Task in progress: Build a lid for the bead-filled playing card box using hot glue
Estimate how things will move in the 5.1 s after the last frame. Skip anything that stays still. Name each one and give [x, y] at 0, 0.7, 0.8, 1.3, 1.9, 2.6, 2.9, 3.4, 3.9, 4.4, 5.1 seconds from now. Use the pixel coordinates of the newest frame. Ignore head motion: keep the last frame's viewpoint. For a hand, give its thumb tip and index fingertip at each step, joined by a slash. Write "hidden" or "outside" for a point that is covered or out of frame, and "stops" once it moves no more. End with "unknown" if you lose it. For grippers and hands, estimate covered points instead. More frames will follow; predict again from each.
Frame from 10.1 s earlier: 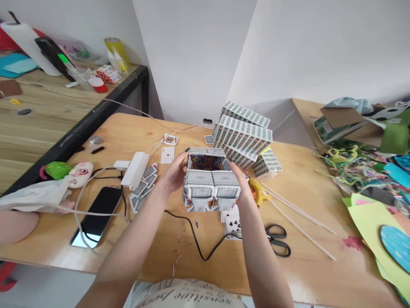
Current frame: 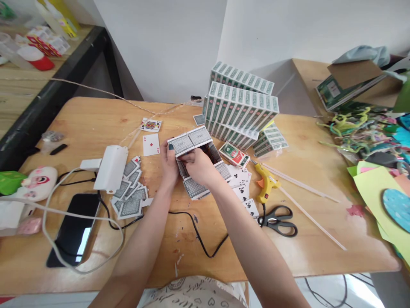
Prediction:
right hand: [186, 167]/[180, 156] [187, 167]/[182, 157] [187, 167]/[182, 156] [184, 168]/[179, 159] [184, 172]/[180, 163] [184, 180]/[181, 171] [186, 169]/[184, 161] [183, 173]/[181, 159] [182, 175]/[176, 163] [183, 175]/[177, 164] [190, 165]/[178, 156]

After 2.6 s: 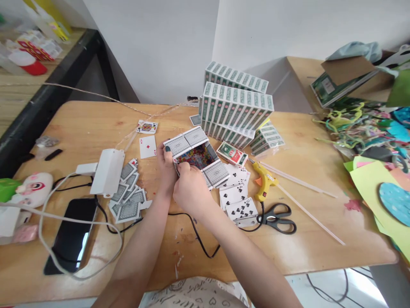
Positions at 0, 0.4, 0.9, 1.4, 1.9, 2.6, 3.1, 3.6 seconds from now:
right hand: [181, 182]/[178, 173] [182, 171]/[180, 162] [180, 174]/[177, 160] [179, 177]/[173, 165] [180, 176]/[174, 166] [187, 166]/[175, 158] [171, 173]/[168, 165] [176, 173]/[174, 162]

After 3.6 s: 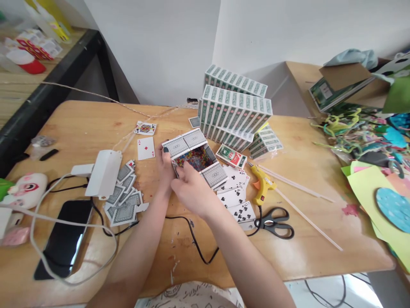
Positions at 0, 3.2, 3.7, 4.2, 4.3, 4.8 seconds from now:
yellow hot glue gun: [261, 181] [206, 163] [196, 156] [198, 165] [200, 165] [189, 190]
right hand: [173, 176]/[172, 165] [207, 181]/[203, 167] [200, 174]/[192, 162] [203, 181]/[202, 176] [203, 182]/[202, 183] [199, 201]/[189, 184]

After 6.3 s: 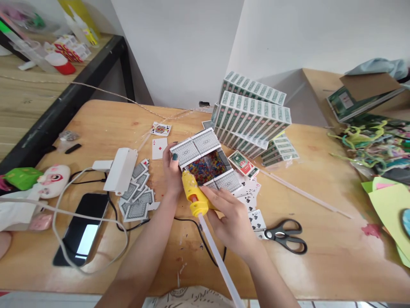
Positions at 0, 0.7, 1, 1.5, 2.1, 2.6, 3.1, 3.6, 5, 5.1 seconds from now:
yellow hot glue gun: [195, 194] [203, 188] [205, 181] [213, 176] [215, 173] [215, 173] [214, 172] [215, 172] [210, 180] [206, 179]
right hand: [212, 206]/[197, 187] [215, 202]/[205, 184] [217, 198]/[207, 181] [215, 192]/[209, 183] [216, 187]/[212, 174] [216, 186]/[213, 175] [216, 186]/[213, 174] [215, 186]/[213, 176] [213, 191]/[208, 182] [212, 191]/[207, 180]

